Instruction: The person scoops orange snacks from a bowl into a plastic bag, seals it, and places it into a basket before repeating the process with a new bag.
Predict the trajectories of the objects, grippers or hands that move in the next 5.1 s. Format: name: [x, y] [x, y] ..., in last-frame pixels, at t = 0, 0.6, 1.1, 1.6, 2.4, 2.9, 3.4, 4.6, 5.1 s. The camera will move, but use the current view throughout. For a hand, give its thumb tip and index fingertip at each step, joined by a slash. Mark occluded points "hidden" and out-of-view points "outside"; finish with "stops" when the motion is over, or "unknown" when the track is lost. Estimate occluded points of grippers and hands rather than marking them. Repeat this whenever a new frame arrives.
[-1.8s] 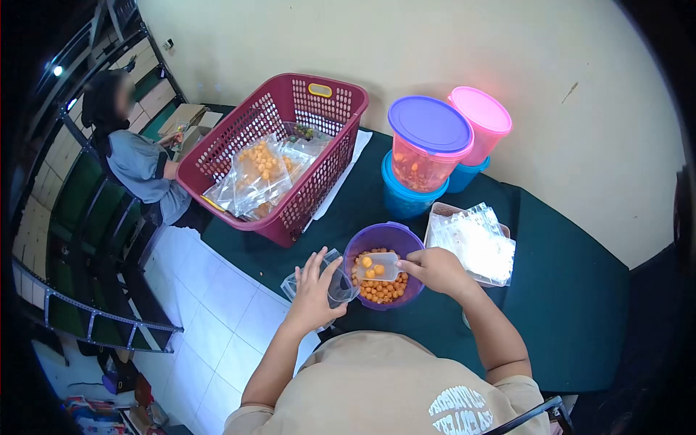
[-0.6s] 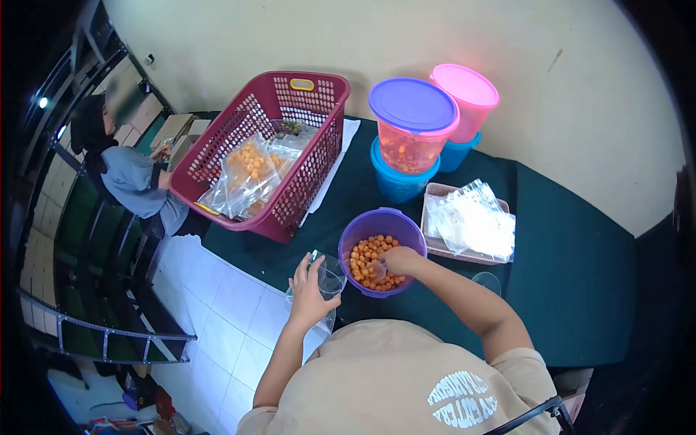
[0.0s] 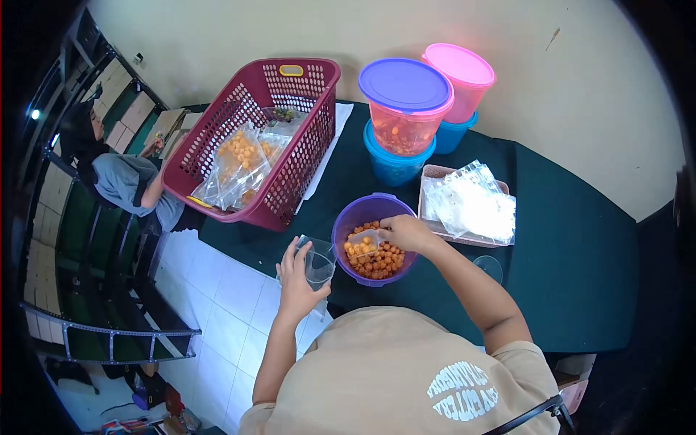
small translucent plastic scoop: [368, 241] [360, 241] [374, 205] [373, 247] [370, 233] [344, 242] [380, 246] [359, 242] [331, 243]
clear zip bag for orange snacks: [315, 271] [328, 271] [318, 256] [319, 269] [315, 267] [327, 268] [325, 278] stops
left hand: [326, 286]/[309, 245] [344, 287]/[330, 241] [327, 274]/[305, 230] [333, 287]/[317, 247] [328, 288]/[315, 246] [338, 285]/[316, 240] [335, 292]/[313, 250] [339, 288]/[320, 243] [331, 280]/[299, 229]
right hand: [380, 233]/[382, 233] [376, 229]/[385, 224] [390, 210]/[388, 205] [384, 241]/[379, 237] [392, 224]/[397, 215] [366, 238]/[363, 225] [383, 249]/[381, 239] [379, 226]/[389, 213] [362, 238]/[358, 217]

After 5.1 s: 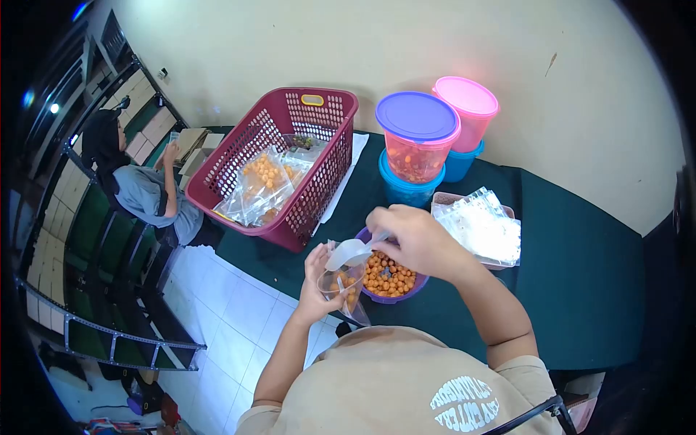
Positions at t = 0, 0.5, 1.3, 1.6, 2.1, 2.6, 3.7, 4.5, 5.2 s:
small translucent plastic scoop: [352, 251] [343, 245] [394, 232] [390, 261] [379, 270] [388, 256] [368, 237] [495, 296] [499, 301]
clear zip bag for orange snacks: [344, 286] [340, 272] [309, 273] [327, 285] [332, 292] [333, 287] [335, 278] [320, 265] [284, 270]
left hand: [347, 292]/[320, 244] [317, 260]/[325, 191] [304, 279]/[287, 228] [335, 295]/[322, 255] [342, 300]/[330, 263] [342, 297]/[330, 258] [347, 291]/[318, 251] [256, 252]/[276, 215] [239, 267]/[246, 230]
right hand: [379, 248]/[376, 229] [346, 232]/[346, 223] [417, 205]/[422, 205] [393, 262]/[397, 258] [396, 253]/[397, 250] [413, 235]/[416, 229] [400, 240]/[401, 233] [513, 294]/[515, 292] [480, 252]/[492, 235]

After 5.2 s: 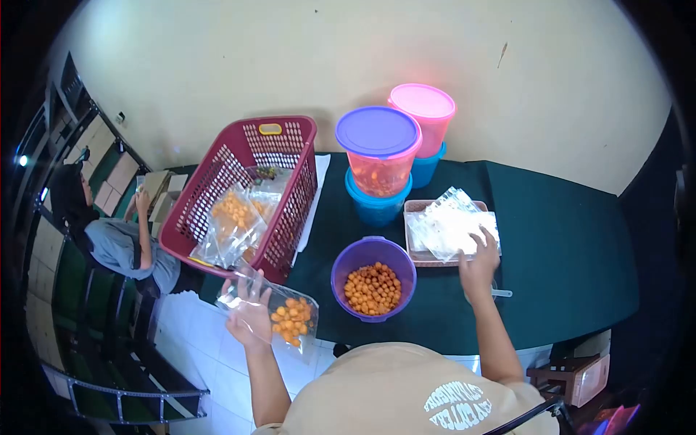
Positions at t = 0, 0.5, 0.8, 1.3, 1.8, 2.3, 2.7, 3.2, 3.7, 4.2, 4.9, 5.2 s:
clear zip bag for orange snacks: [274, 310] [254, 314] [260, 297] [303, 273] [310, 289] [372, 308] [394, 285] [395, 301] [396, 298] [401, 309] stops
round purple lid: [376, 132] [373, 139] [379, 251] [376, 278] [372, 276] stops
left hand: [229, 316]/[228, 276] [240, 319]/[230, 283] [248, 301]/[240, 266] [290, 277]/[287, 236] [296, 298]/[287, 253] [363, 325]/[369, 264] [370, 282]/[371, 278] [367, 286]/[368, 286] [379, 294]/[377, 292] [392, 301]/[391, 296] [400, 302]/[397, 298] [399, 306]/[396, 304]
right hand: [461, 253]/[470, 234] [379, 170]/[381, 159] [379, 300]/[382, 296] [375, 323]/[374, 315] [372, 322]/[368, 302] [401, 311]/[397, 267] [425, 281]/[430, 275] [424, 290]/[424, 284] [421, 296]/[420, 294] [413, 303]/[411, 293] [405, 301]/[408, 294] [404, 303]/[406, 298]

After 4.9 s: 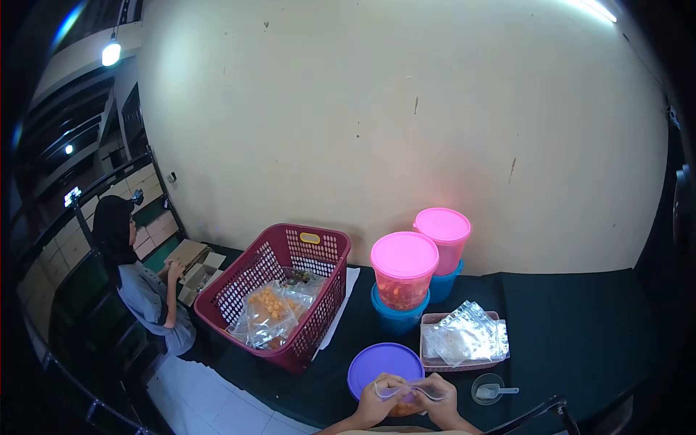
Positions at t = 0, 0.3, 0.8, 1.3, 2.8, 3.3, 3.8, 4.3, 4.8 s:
clear zip bag for orange snacks: [407, 399] [404, 400] [403, 397] [393, 394] [388, 384] [432, 378] [417, 395] [404, 396] [424, 350]
left hand: [406, 393]/[404, 390] [405, 396]/[403, 394] [396, 396]/[392, 394] [373, 388]/[379, 387] [364, 370]/[372, 372] [426, 399]/[426, 362] [410, 399]/[423, 383] [399, 386]/[397, 384] [353, 334]/[356, 331]
right hand: [411, 393]/[414, 387] [410, 394]/[412, 390] [418, 388]/[419, 385] [424, 384]/[428, 382] [424, 388]/[425, 390] [424, 388]/[428, 385] [426, 384]/[434, 380] [442, 383]/[449, 379] [436, 364]/[430, 354]

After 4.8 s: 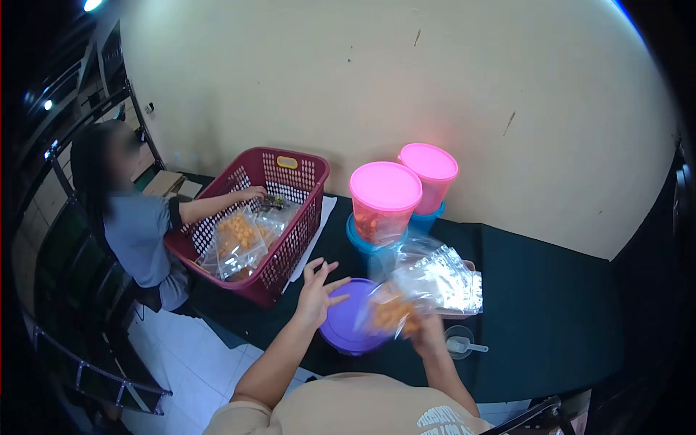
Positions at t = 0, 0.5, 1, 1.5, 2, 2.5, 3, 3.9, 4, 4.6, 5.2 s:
clear zip bag for orange snacks: [398, 291] [374, 301] [356, 277] [288, 234] [272, 242] [268, 241] [264, 240] [293, 221] [298, 217] [286, 181] [286, 181]
pile of filled snack bags: [241, 241] [241, 241] [241, 241] [241, 241] [241, 241] [241, 241] [241, 241] [250, 243] [253, 239] [255, 232] [262, 237]
left hand: [324, 266]/[327, 263] [344, 295]/[361, 298] [306, 284]/[316, 268] [233, 229]/[239, 219] [231, 258]/[239, 235] [227, 248]/[230, 228] [222, 250]/[219, 248] [232, 282]/[262, 266] [246, 257]/[265, 253] [236, 275]/[265, 268] [240, 243]/[248, 220]
right hand: [410, 308]/[404, 297] [387, 327]/[390, 307] [356, 301]/[361, 294] [257, 236]/[274, 223] [248, 247]/[255, 234] [247, 246]/[255, 231] [248, 244]/[260, 231] [261, 236]/[269, 233] [260, 235]/[267, 232] [260, 237]/[266, 235] [255, 251]/[263, 235]

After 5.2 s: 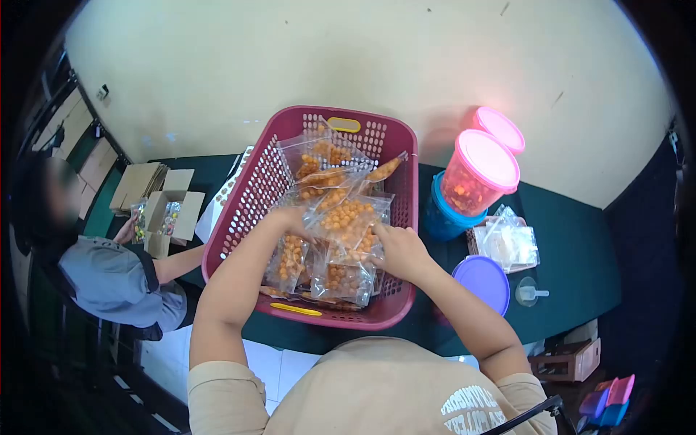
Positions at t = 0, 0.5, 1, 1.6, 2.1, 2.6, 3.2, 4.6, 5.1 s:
pile of filled snack bags: [333, 228] [331, 224] [329, 224] [332, 221] [328, 220] [327, 221] [324, 222] [328, 217] [342, 214]
clear zip bag of orange snacks: [289, 259] [289, 259] [289, 259] [289, 259] [289, 259] [289, 259] [289, 259] [282, 255] [257, 183]
left hand: [311, 244]/[304, 209] [303, 260]/[296, 219] [289, 235]/[296, 204] [309, 259]/[308, 218] [295, 248]/[309, 211] [289, 239]/[302, 200] [289, 235]/[293, 197] [288, 239]/[287, 236] [233, 183]/[244, 161]
right hand: [373, 258]/[376, 234] [353, 277]/[330, 228] [342, 285]/[319, 268] [351, 295]/[317, 272] [332, 275]/[315, 269] [333, 233]/[315, 219] [351, 199]/[339, 181] [367, 171]/[384, 149] [383, 157]/[385, 141]

